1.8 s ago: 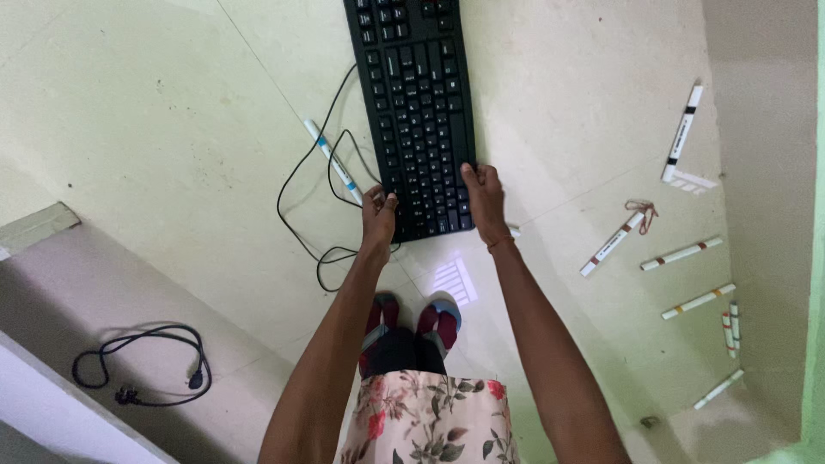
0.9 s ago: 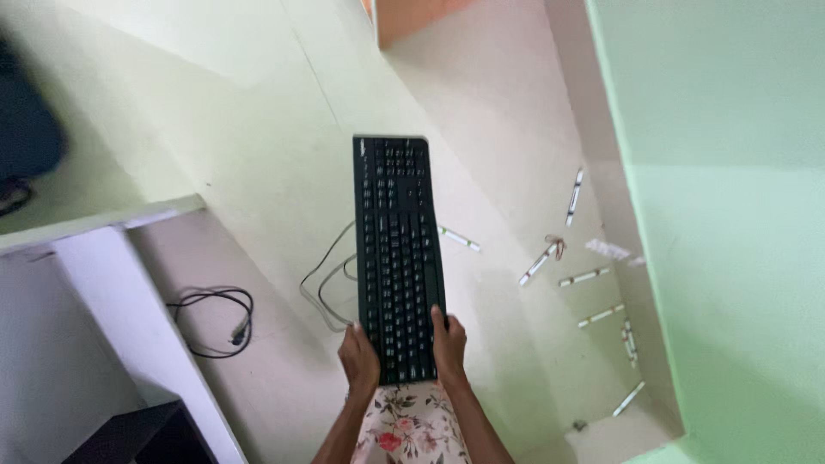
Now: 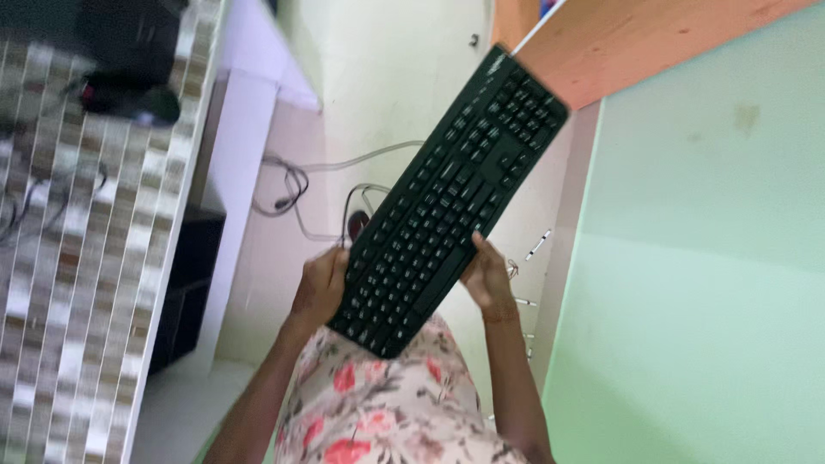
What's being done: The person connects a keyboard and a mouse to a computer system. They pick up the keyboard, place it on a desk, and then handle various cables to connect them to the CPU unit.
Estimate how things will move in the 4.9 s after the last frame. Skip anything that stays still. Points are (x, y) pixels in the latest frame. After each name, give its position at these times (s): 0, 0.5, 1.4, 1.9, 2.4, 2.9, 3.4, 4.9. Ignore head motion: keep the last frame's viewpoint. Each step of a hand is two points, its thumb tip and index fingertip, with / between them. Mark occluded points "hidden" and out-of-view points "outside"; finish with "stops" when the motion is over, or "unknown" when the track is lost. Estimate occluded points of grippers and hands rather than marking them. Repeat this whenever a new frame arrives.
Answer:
black keyboard: (446, 206) (407, 258) (345, 270) (324, 337) (331, 377) (329, 371) (330, 376) (302, 409)
black keyboard cable: (348, 193) (296, 206) (274, 218) (363, 300) (429, 362) (424, 361) (423, 352) (425, 303)
left hand: (343, 251)/(346, 259) (289, 271)/(297, 268) (274, 416)/(295, 381) outside outside outside outside/(348, 460) (329, 348)/(258, 349)
right hand: (478, 238)/(457, 232) (434, 268)/(440, 241) (371, 284)/(354, 255) (345, 365)/(343, 352) (364, 411)/(372, 382) (365, 398)/(367, 388) (370, 396)/(370, 392) (374, 242)/(372, 234)

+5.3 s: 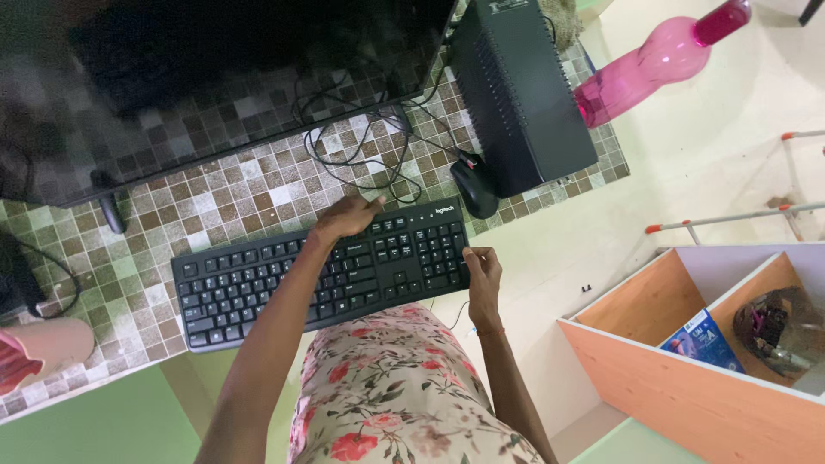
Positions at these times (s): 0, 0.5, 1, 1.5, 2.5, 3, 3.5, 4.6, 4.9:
black keyboard: (325, 273) (323, 294) (309, 310) (294, 273) stops
black keyboard cable: (380, 200) (385, 220) (386, 221) (397, 227) (351, 259) (360, 250) (340, 279) (380, 268) (387, 254)
left hand: (381, 197)/(355, 226) (373, 226)/(380, 219) (371, 227)/(377, 209) (378, 241)/(386, 227) (349, 280)/(334, 284) (333, 280)/(320, 293) (312, 272)/(311, 267) (329, 281)/(335, 217) (393, 287)/(373, 227)
right hand: (468, 252)/(466, 257) (472, 263)/(469, 280) (463, 249)/(476, 244) (405, 230)/(405, 227) (365, 255)/(367, 250) (386, 238)/(386, 233) (359, 298)/(360, 293) (423, 271)/(420, 263) (408, 275)/(404, 265)

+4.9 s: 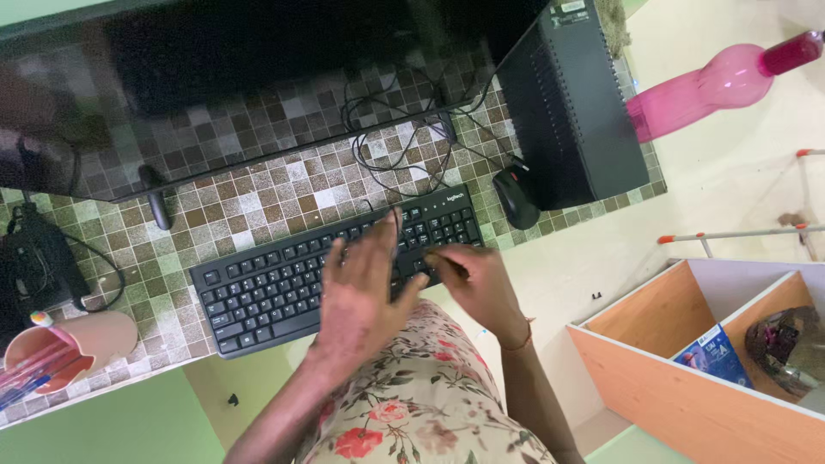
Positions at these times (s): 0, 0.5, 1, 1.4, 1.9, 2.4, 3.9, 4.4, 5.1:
black keyboard cable: (402, 245) (383, 241) (297, 221) (230, 209) (247, 185) (201, 226) (283, 172) (228, 184) (234, 183)
left hand: (417, 279)/(395, 219) (401, 289)/(423, 248) (184, 222)/(202, 218) (400, 282)/(379, 221) (154, 195)/(170, 194) (414, 281)/(395, 220) (248, 200)/(233, 202) (436, 235)/(388, 166) (367, 308)/(357, 278)
right hand: (430, 266)/(425, 256) (437, 274)/(436, 267) (491, 263)/(487, 259) (422, 256)/(422, 254) (476, 234)/(469, 232) (443, 246)/(446, 245) (570, 204)/(568, 203) (437, 229)/(436, 210) (429, 246)/(424, 227)

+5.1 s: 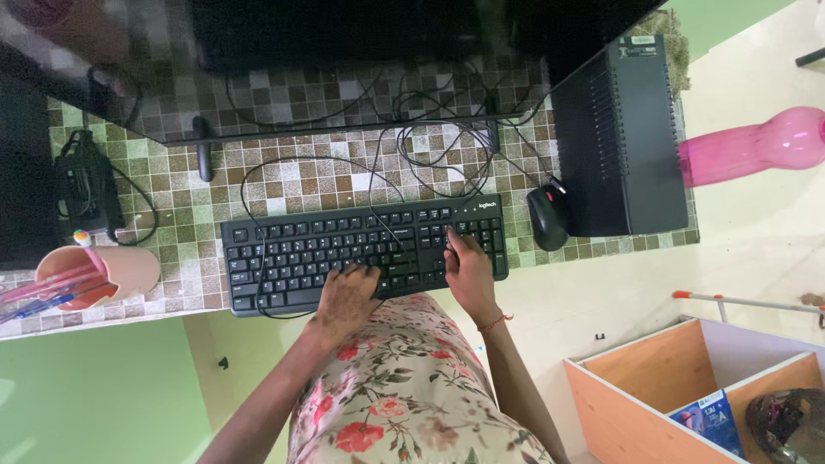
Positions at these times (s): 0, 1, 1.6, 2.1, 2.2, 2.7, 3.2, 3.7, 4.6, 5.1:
black keyboard cable: (264, 168) (275, 167) (258, 179) (236, 177) (220, 181) (251, 185) (248, 228) stops
black mouse cable: (447, 157) (447, 157) (447, 157) (447, 157) (447, 157) (447, 157) (428, 173) (475, 180) (437, 202) (449, 198)
left hand: (379, 304)/(374, 272) (478, 232)/(477, 218) (417, 256)/(412, 246) (133, 230)/(133, 225) (89, 236)/(77, 231) (271, 230)/(220, 203) (449, 222)/(434, 192) (417, 210)/(418, 202) (492, 190)/(494, 181) (444, 209)/(444, 201)
right hand: (449, 251)/(447, 231) (521, 233)/(525, 224) (485, 256)/(488, 244) (481, 255)/(478, 246) (445, 271)/(436, 263) (460, 221)/(457, 217) (490, 194)/(491, 194) (516, 220)/(523, 228) (442, 218)/(450, 203) (472, 208)/(473, 209)

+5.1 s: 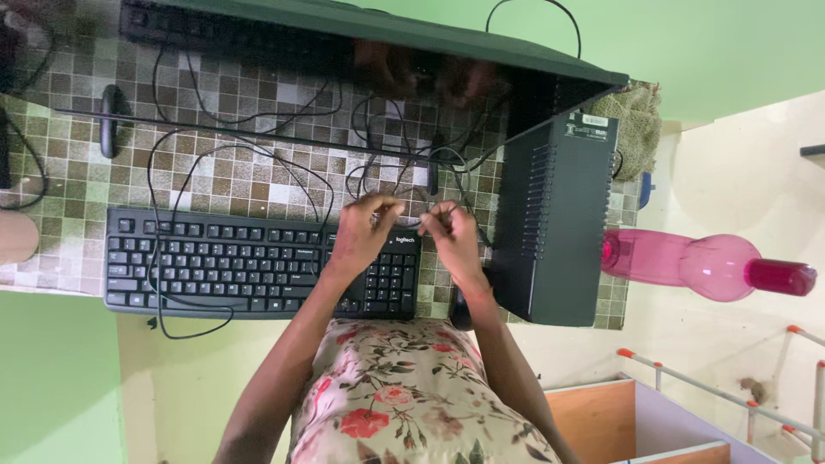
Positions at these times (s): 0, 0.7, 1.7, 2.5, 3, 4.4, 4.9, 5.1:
black mouse cable: (406, 187) (350, 203) (203, 231) (247, 223) (256, 193) (394, 149) (411, 174) (419, 185)
left hand: (400, 208)/(401, 201) (299, 256)/(315, 245) (122, 228)/(113, 219) (107, 254)/(96, 247) (244, 196)/(263, 194) (305, 187)/(308, 182) (401, 246)/(395, 213) (391, 243)/(387, 236)
right hand: (429, 216)/(430, 217) (417, 256)/(418, 248) (373, 240)/(377, 222) (483, 175)/(487, 175) (432, 198)/(433, 175) (477, 187)/(465, 196) (431, 202)/(424, 201) (471, 197)/(465, 204)

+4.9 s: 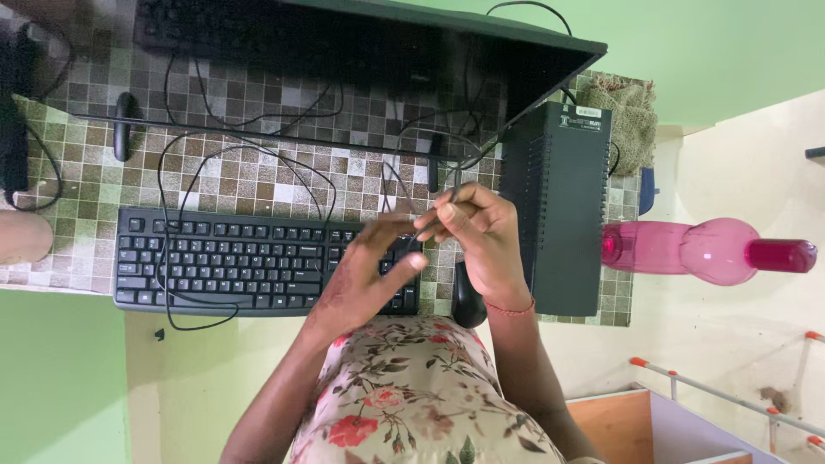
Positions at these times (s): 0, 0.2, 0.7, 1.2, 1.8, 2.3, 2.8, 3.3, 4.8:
black mouse cable: (432, 180) (437, 191) (448, 215) (470, 214) (470, 221) (477, 219) (471, 214) (459, 207) (418, 205)
left hand: (413, 253)/(406, 220) (403, 250)/(397, 243) (282, 208)/(265, 198) (424, 307)/(425, 287) (523, 319)/(542, 279) (401, 198)/(400, 195) (453, 240)/(448, 250) (441, 255)/(471, 218) (389, 223)/(393, 213)
right hand: (443, 208)/(436, 208) (483, 202)/(476, 209) (467, 249)/(459, 274) (477, 265)/(489, 251) (587, 296)/(568, 284) (648, 262)/(636, 261) (452, 249)/(452, 238) (428, 254)/(433, 220) (458, 219)/(466, 186)

